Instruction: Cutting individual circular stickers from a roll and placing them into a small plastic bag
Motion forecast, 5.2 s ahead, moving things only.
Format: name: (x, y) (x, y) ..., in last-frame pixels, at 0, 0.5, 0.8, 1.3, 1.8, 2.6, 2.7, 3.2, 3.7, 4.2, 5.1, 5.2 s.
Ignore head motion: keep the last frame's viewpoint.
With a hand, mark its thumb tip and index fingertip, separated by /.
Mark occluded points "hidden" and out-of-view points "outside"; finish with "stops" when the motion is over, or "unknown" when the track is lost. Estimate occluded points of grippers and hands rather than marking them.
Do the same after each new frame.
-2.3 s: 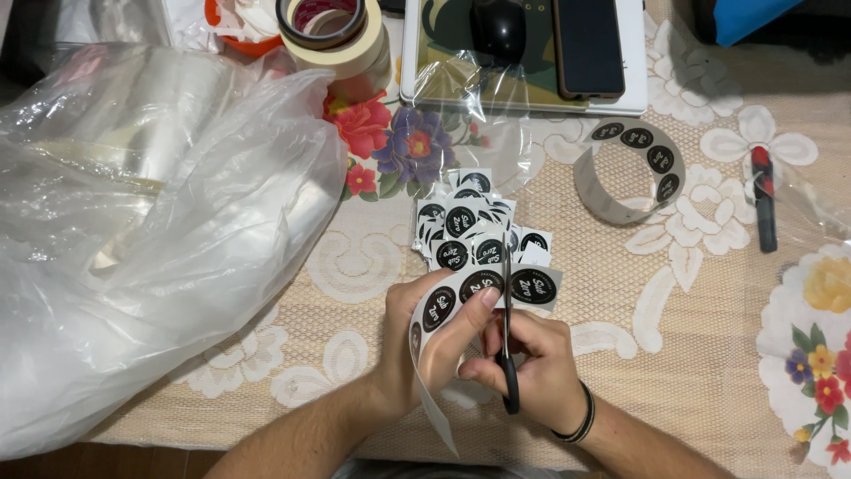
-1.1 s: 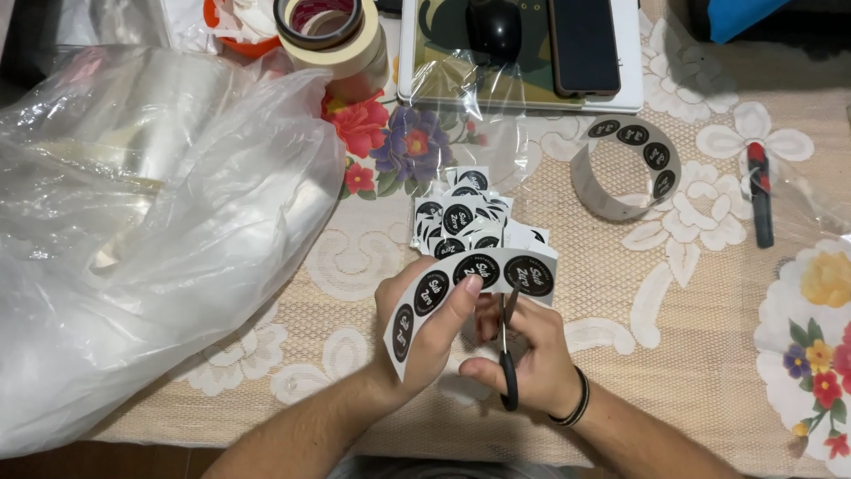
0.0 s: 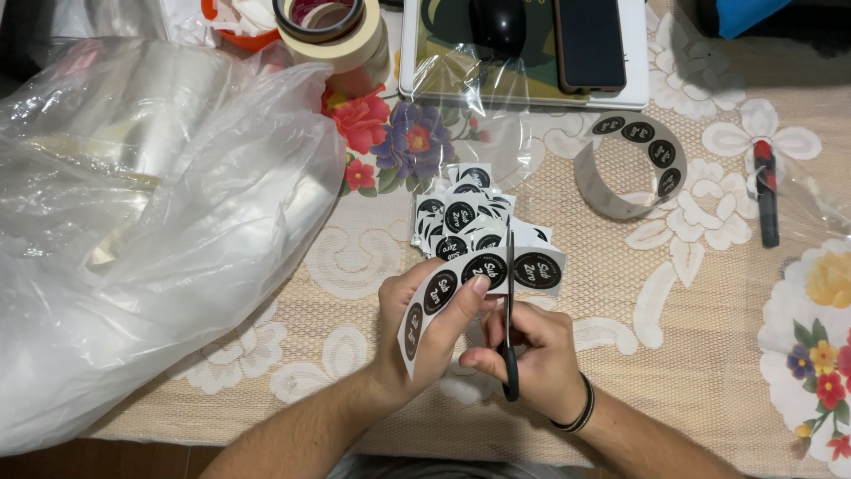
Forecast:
black-handled scissors: (509, 319) (605, 285) (541, 347) (509, 330) (508, 317) (632, 277) (635, 285) (505, 335) (499, 322) (495, 317) (642, 305) (644, 304)
short strip of round black stickers: (465, 281) (486, 287) (465, 264) (480, 274) (481, 273) (510, 277) (502, 275) (501, 270) (500, 271) (500, 268) (480, 265) (464, 256)
left hand: (482, 281)/(473, 305) (521, 307)/(516, 290) (477, 267)/(478, 271) (486, 279)/(477, 303) (488, 278)/(477, 309) (509, 295)/(501, 274) (490, 277)/(480, 291) (483, 271)/(445, 306) (484, 273)/(464, 301) (483, 271)/(458, 303) (484, 271)/(492, 248) (475, 255)/(484, 237)
right hand: (462, 359)/(503, 351) (535, 293)/(540, 310) (480, 368)/(498, 339) (463, 366)/(487, 347) (461, 365)/(494, 352) (547, 287)/(551, 292) (543, 291)/(550, 294) (464, 363)/(490, 345) (461, 362)/(491, 348) (458, 357)/(495, 349) (613, 331)/(624, 269) (627, 324)/(633, 287)

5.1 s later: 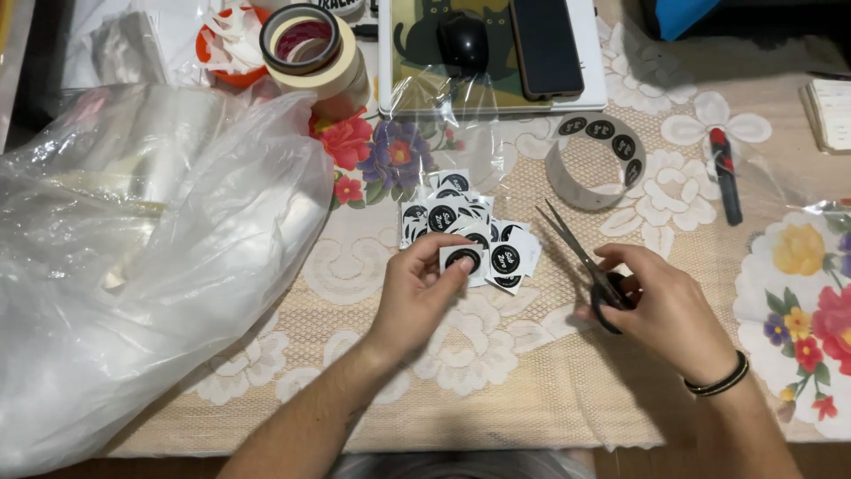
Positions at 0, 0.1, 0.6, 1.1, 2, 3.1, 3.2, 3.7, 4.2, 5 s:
black-handled scissors: (594, 273) (602, 274) (624, 282) stops
short strip of round black stickers: (461, 261) (446, 254) (414, 235) (424, 243) hidden hidden hidden hidden hidden hidden
bunch of cut round stickers: (507, 257) (507, 257) (496, 263) (502, 265) (520, 249) (483, 265) (482, 264) (479, 257) (467, 250) (433, 235)
left hand: (466, 265)/(471, 245) (456, 251)/(464, 235) (429, 239)/(423, 211) (436, 246)/(430, 217) (461, 256)/(469, 254) (473, 259)/(464, 233) (465, 256)/(456, 237) (464, 254)/(452, 239) (433, 231)/(452, 227) (427, 231)/(417, 210)
right hand: (594, 315)/(599, 256) (609, 308)/(610, 272) (507, 292)/(508, 235) (505, 291)/(508, 232) (501, 245)/(501, 222) (483, 252)/(498, 210) (499, 243)/(499, 216) (530, 224)/(530, 211) (466, 269)/(461, 251) (516, 255)/(527, 244)

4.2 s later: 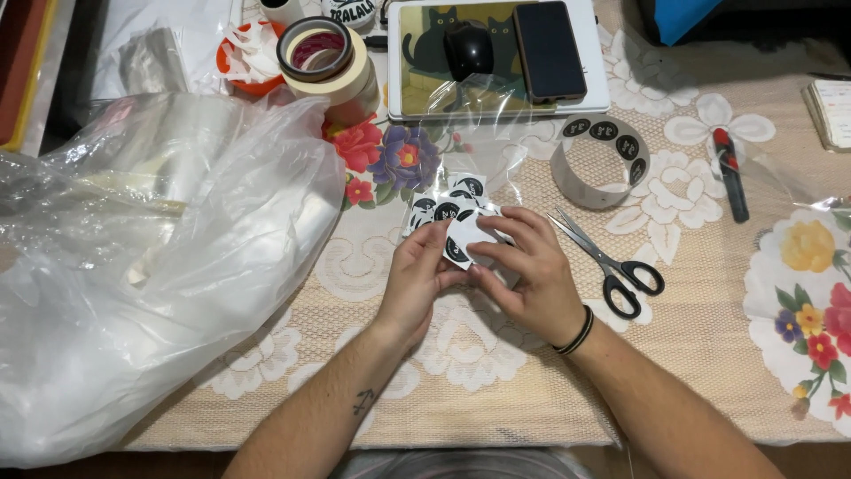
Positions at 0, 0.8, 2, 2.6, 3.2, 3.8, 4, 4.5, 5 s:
small clear plastic bag of stickers: (463, 177) (463, 177) (463, 177) (471, 196) (459, 195) (475, 238) (469, 239) (463, 246) (456, 263)
bunch of cut round stickers: (472, 241) (441, 229) (483, 241) (517, 236) (600, 156) (527, 167) (543, 173) (545, 141) (478, 199)
left hand: (440, 229)/(458, 226) (434, 230)/(424, 209) (470, 248)/(470, 218) (507, 99)/(502, 69) (510, 118)/(489, 115) (515, 252)/(441, 258) (507, 255)/(430, 262) (421, 224)/(416, 238) (470, 254)/(420, 233)
right hand: (472, 264)/(467, 247) (522, 253)/(533, 243) (478, 255)/(479, 225) (505, 236)/(511, 216) (575, 160)/(595, 136) (523, 184)/(538, 144) (547, 189)/(561, 152) (542, 157)/(568, 124) (488, 215)/(486, 184)

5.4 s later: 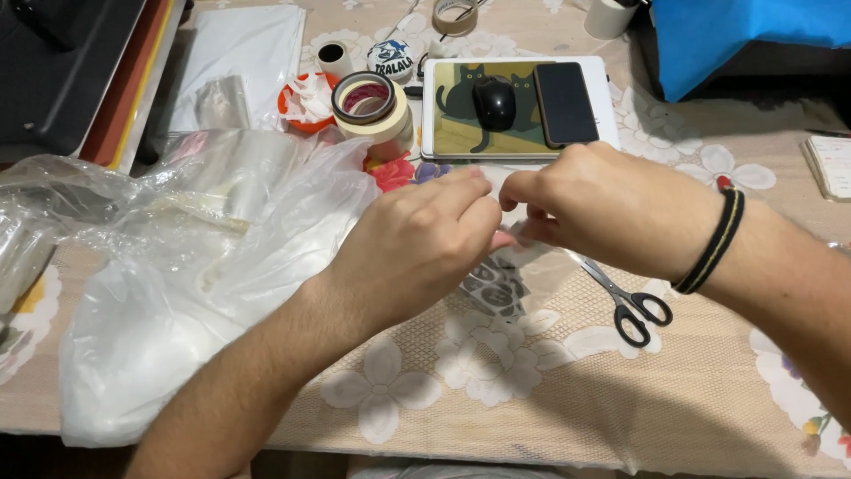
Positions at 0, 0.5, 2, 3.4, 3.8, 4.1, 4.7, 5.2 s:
black-handled scissors: (618, 294) (618, 294) (618, 294) (618, 294) (603, 274) (610, 285) (601, 292) (549, 299)
long curled strip of round black stickers: (624, 178) (624, 178) (477, 307) (464, 303) (470, 317) (470, 315) (445, 290) (472, 289)
small clear plastic bag of stickers: (497, 274) (493, 240) (478, 192) stops
left hand: (519, 245)/(475, 223) (515, 196)/(474, 186) (480, 277)/(494, 324) (461, 267)/(451, 252) (481, 287)/(486, 291) (482, 286)/(485, 290) (495, 271)/(492, 290) (515, 271)/(515, 270)
right hand: (521, 236)/(530, 221) (587, 128)/(610, 121) (552, 322)/(556, 256) (506, 280)/(511, 250) (604, 292)/(609, 265) (636, 323)/(621, 284) (585, 338)/(594, 298) (504, 337)/(520, 324)

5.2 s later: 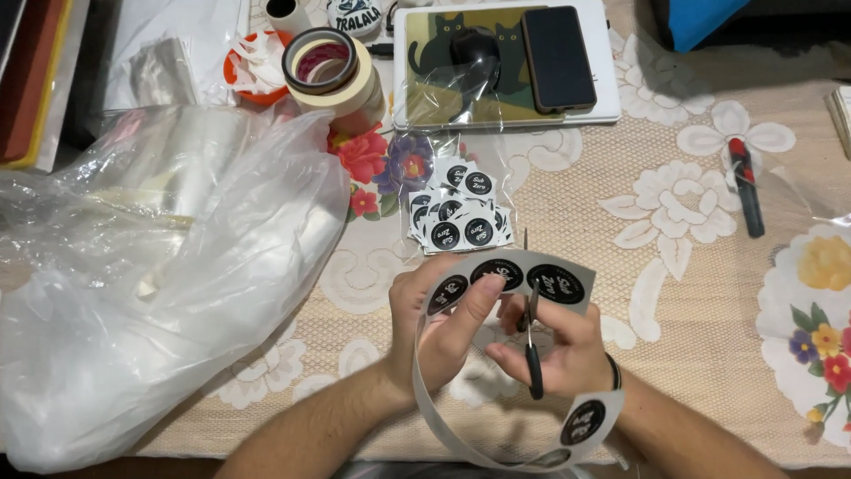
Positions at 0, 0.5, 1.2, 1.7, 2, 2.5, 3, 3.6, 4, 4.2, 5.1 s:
black-handled scissors: (529, 333) (514, 333) (513, 328) (516, 321) (524, 317) (542, 310) (518, 338) (517, 333) (517, 329) (517, 325) (614, 286)
long curled strip of round black stickers: (441, 306) (434, 312) (435, 310) (436, 305) (448, 300) (434, 293) (447, 312) (447, 309) (448, 307) (448, 306) (456, 292)
left hand: (494, 279)/(494, 276) (485, 283)/(484, 298) (487, 284)/(483, 296) (485, 280)/(482, 300) (501, 290)/(494, 259) (466, 272)/(463, 278) (484, 296)/(473, 309) (488, 293)/(482, 306) (488, 292)/(479, 307) (486, 291)/(475, 309) (492, 289)/(490, 309)
right hand: (485, 348)/(503, 330) (476, 355)/(488, 329) (475, 352)/(501, 349) (477, 350)/(504, 353) (483, 343)/(507, 346) (497, 331)/(522, 339) (476, 357)/(495, 342) (477, 353)/(503, 350) (475, 354)/(508, 353) (475, 354)/(508, 352) (555, 303)/(563, 306)

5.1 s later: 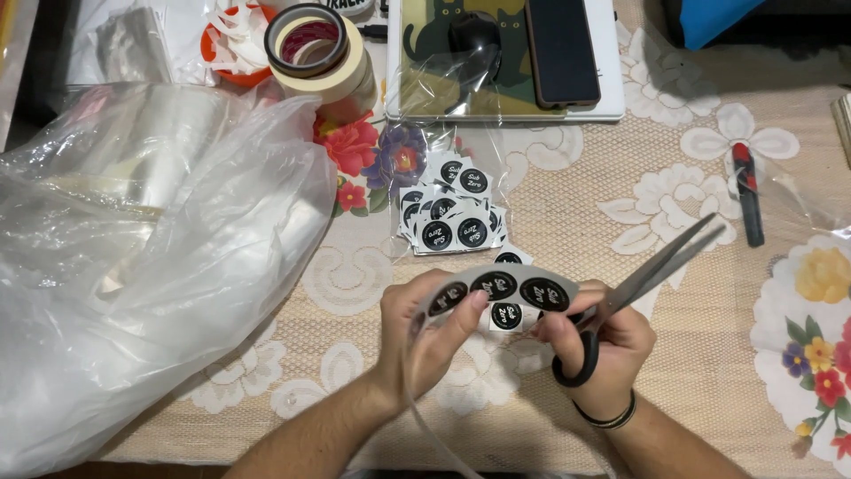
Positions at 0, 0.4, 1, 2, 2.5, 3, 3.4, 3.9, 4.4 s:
black-handled scissors: (614, 301) (505, 363) (509, 346) (510, 337) (591, 301) (519, 352) (525, 340) (523, 335) (523, 331)
long curled strip of round black stickers: (445, 299) (432, 309) (434, 313) (436, 311) (464, 318) (442, 290) (454, 301) stops
left hand: (484, 300)/(481, 319) (472, 305)/(453, 325) (474, 307)/(463, 323) (472, 304)/(462, 318) (515, 319)/(514, 320) (491, 284)/(475, 307) (502, 293)/(491, 323) (498, 294)/(481, 320) (499, 294)/(484, 318)
right hand: (550, 313)/(558, 316) (462, 381)/(479, 337) (464, 381)/(485, 363) (462, 373)/(492, 362) (532, 316)/(538, 330) (472, 382)/(492, 331) (478, 375)/(494, 347) (475, 373)/(497, 352) (470, 364)/(502, 354)

